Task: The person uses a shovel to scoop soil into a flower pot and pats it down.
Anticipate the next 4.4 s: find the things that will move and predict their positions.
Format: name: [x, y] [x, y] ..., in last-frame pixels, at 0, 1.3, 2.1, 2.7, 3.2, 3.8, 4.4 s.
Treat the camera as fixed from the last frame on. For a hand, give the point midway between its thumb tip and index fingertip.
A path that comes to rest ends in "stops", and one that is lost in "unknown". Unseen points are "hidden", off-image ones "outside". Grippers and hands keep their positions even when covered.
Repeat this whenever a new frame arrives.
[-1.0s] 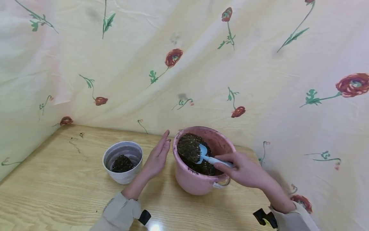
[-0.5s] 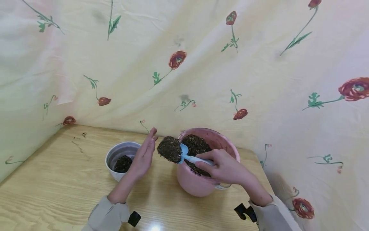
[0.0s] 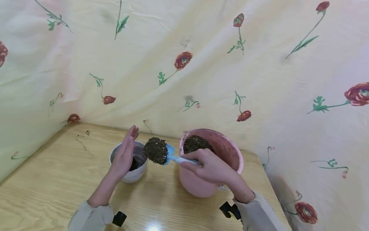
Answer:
light blue plastic shovel: [170, 157] [140, 159] [139, 161] stops
left hand: [139, 131] [115, 139] [122, 143] stops
right hand: [190, 168] [152, 168] stops

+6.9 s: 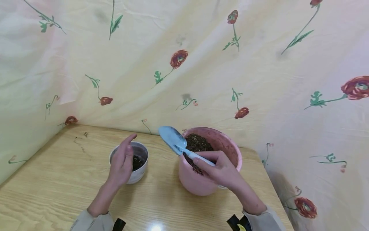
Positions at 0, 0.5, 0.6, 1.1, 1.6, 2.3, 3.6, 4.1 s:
light blue plastic shovel: [184, 150] [201, 148] [204, 149] [211, 147] [216, 145] [222, 152] [217, 150] [213, 151]
left hand: [139, 140] [163, 141] [168, 140] [186, 136] [194, 137] [192, 137] stops
right hand: [198, 159] [217, 157] [220, 156] [229, 155] [234, 154] [241, 157] [235, 154] [229, 154]

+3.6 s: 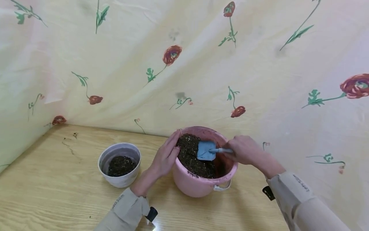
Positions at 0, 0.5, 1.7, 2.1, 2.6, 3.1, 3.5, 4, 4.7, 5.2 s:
light blue plastic shovel: [213, 151] [208, 153] [207, 160] [206, 160] [206, 160] [202, 162] [200, 163] [201, 161] [207, 162] [211, 162]
right hand: [232, 156] [225, 155] [222, 162] [223, 161] [220, 161] [214, 164] [211, 165] [214, 163] [221, 166] [224, 166]

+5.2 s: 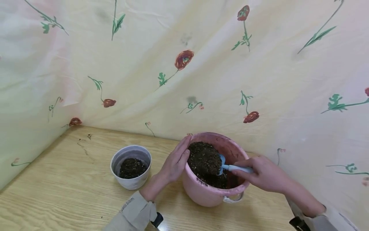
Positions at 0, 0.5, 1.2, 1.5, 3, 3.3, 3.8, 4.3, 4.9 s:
light blue plastic shovel: [223, 167] [230, 167] [232, 169] [230, 170] [226, 168] [225, 167] [223, 166] [220, 166] [210, 166]
left hand: [196, 143] [194, 144] [187, 146] unknown
right hand: [237, 171] [245, 173] [247, 176] [245, 176] [241, 175] [240, 174] [238, 173] [235, 171] [226, 172]

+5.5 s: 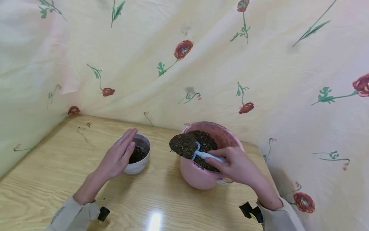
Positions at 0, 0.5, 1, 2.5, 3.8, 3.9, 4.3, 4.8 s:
light blue plastic shovel: [197, 153] [185, 153] [170, 153] [146, 153] [141, 145] stops
left hand: [141, 137] [137, 137] [133, 136] [126, 139] [129, 139] [130, 139] unknown
right hand: [210, 159] [198, 160] [183, 161] [158, 159] [158, 146] stops

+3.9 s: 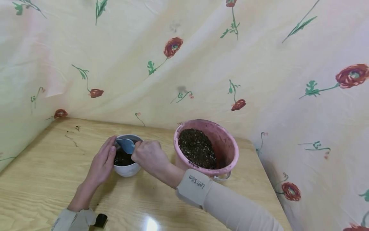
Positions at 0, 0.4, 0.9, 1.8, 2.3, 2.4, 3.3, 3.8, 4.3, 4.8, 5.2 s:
light blue plastic shovel: [132, 148] [132, 148] [133, 147] [154, 141] [178, 137] [185, 138] [223, 147] [225, 151] [222, 156] [218, 158] [214, 159]
right hand: [150, 146] [150, 145] [151, 147] [174, 147] [197, 146] [204, 147] [235, 150] [245, 155] [241, 155] [237, 156] [230, 158]

